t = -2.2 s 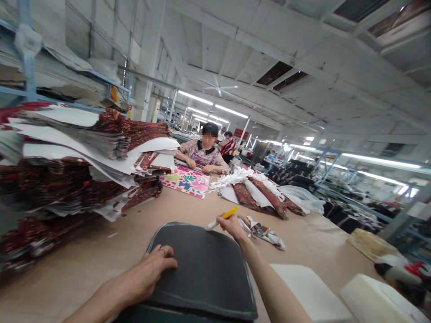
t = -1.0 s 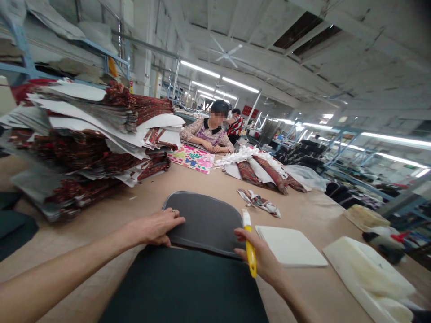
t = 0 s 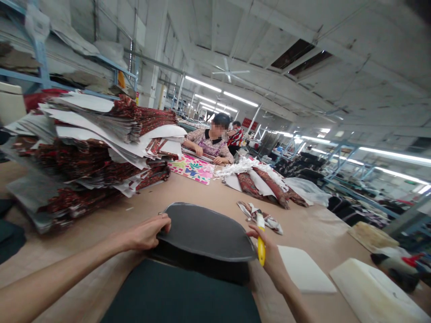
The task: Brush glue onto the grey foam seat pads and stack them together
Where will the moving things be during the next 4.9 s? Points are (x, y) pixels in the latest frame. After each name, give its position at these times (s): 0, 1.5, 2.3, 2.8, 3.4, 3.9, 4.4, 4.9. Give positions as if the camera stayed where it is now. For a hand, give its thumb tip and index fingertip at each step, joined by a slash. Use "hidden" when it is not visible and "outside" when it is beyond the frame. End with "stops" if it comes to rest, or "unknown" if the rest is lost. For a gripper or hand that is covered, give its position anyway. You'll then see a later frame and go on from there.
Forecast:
yellow-handled glue brush: (261, 239) outside outside outside outside outside outside outside
grey foam seat pad: (207, 232) outside outside outside outside outside outside outside
left hand: (153, 241)/(166, 235) outside outside outside outside outside outside outside
right hand: (254, 246)/(248, 227) outside outside outside outside outside outside outside

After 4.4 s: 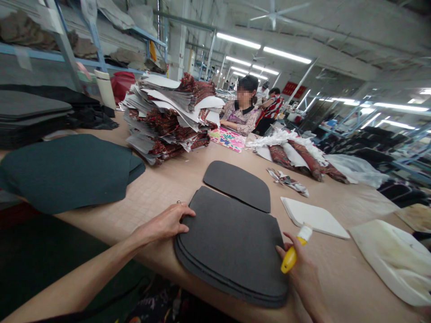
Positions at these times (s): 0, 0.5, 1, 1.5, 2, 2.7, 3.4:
yellow-handled glue brush: (296, 249) (302, 247) (302, 246) (294, 247) (267, 264) (261, 289) (263, 296)
grey foam seat pad: (232, 241) (233, 232) stops
left hand: (186, 229)/(197, 216) (194, 236)/(213, 233) unknown
right hand: (279, 246)/(284, 236) (289, 245)/(288, 231) (294, 247)/(291, 231) (291, 248)/(284, 232) (255, 262)/(252, 249) (248, 281)/(241, 270) (254, 295)/(240, 280)

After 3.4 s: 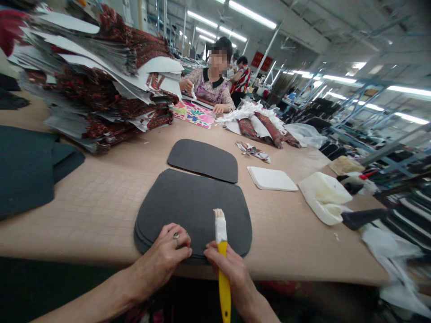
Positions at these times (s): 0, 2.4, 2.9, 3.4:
yellow-handled glue brush: (223, 262) hidden hidden (229, 195)
grey foam seat pad: (195, 210) (194, 194) stops
left hand: (184, 251)/(193, 259) (203, 199)/(210, 192) (158, 198)/(169, 181) (180, 203)/(191, 184)

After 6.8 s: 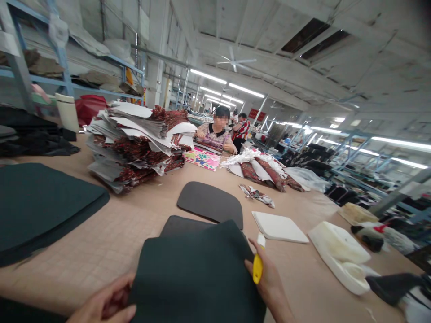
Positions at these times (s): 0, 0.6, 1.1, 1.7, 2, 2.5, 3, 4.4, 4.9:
yellow-handled glue brush: (259, 260) (267, 267) (268, 271) (268, 206) (228, 177) (188, 186) (200, 170) (262, 172) (261, 209)
grey foam seat pad: (211, 203) (211, 203) (211, 203) (211, 203) (211, 203) (211, 203) (211, 203) (227, 160) (216, 205)
dark green fabric sheet: (197, 276) (203, 265) (205, 268) (174, 221) stops
left hand: (134, 300)/(148, 269) (160, 265)/(163, 236) (159, 266)/(166, 239) (203, 216)/(208, 211) (210, 228)/(209, 212) (208, 215)/(210, 215) (207, 215)/(209, 216) (203, 165)/(199, 165) (197, 193)/(198, 179)
right hand: (249, 260)/(248, 240) (255, 265)/(258, 250) (254, 265)/(258, 252) (262, 195)/(255, 198) (220, 173)/(219, 177) (186, 188)/(183, 190) (195, 170)/(193, 173) (254, 160)/(258, 158) (250, 204)/(253, 205)

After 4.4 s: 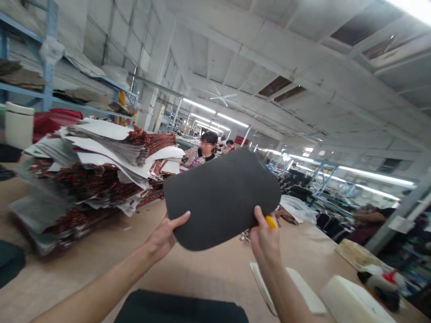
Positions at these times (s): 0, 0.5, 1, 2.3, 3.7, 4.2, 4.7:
yellow-handled glue brush: (271, 223) (269, 272) (227, 220) (189, 226) (213, 267) (259, 277) (262, 264)
grey foam seat pad: (222, 198) (205, 263) (206, 257) stops
left hand: (191, 211)/(185, 205) (179, 247)/(183, 222) (187, 278)/(197, 265) (185, 226)/(188, 222) (177, 262)/(190, 243) (177, 259)/(190, 241) (197, 270)/(212, 258)
right hand: (259, 205)/(263, 200) (254, 263)/(256, 262) (219, 215)/(216, 216) (183, 223)/(184, 229) (208, 271)/(205, 270) (256, 282)/(252, 281) (262, 268)/(258, 267)

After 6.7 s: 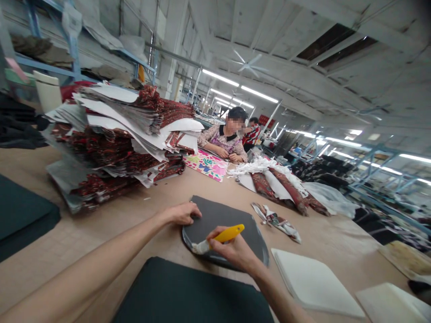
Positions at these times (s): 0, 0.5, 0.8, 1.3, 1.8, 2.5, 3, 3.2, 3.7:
yellow-handled glue brush: (218, 240) (313, 265) (290, 237) (195, 210) (208, 189) (220, 184) (218, 193) (199, 194) (237, 190)
left hand: (193, 224)/(202, 219) (195, 222)/(204, 222) (221, 247)/(220, 244) (216, 265)/(217, 244) (197, 241)/(205, 224) (196, 239)/(206, 225) (197, 241)/(206, 224) (198, 240)/(205, 224) (196, 235)/(207, 225)
right hand: (211, 243)/(209, 243) (300, 264)/(300, 265) (282, 234)/(277, 232) (192, 212)/(188, 211) (206, 188)/(205, 189) (213, 180)/(213, 182) (215, 194)/(212, 194) (196, 193)/(195, 194) (229, 187)/(227, 189)

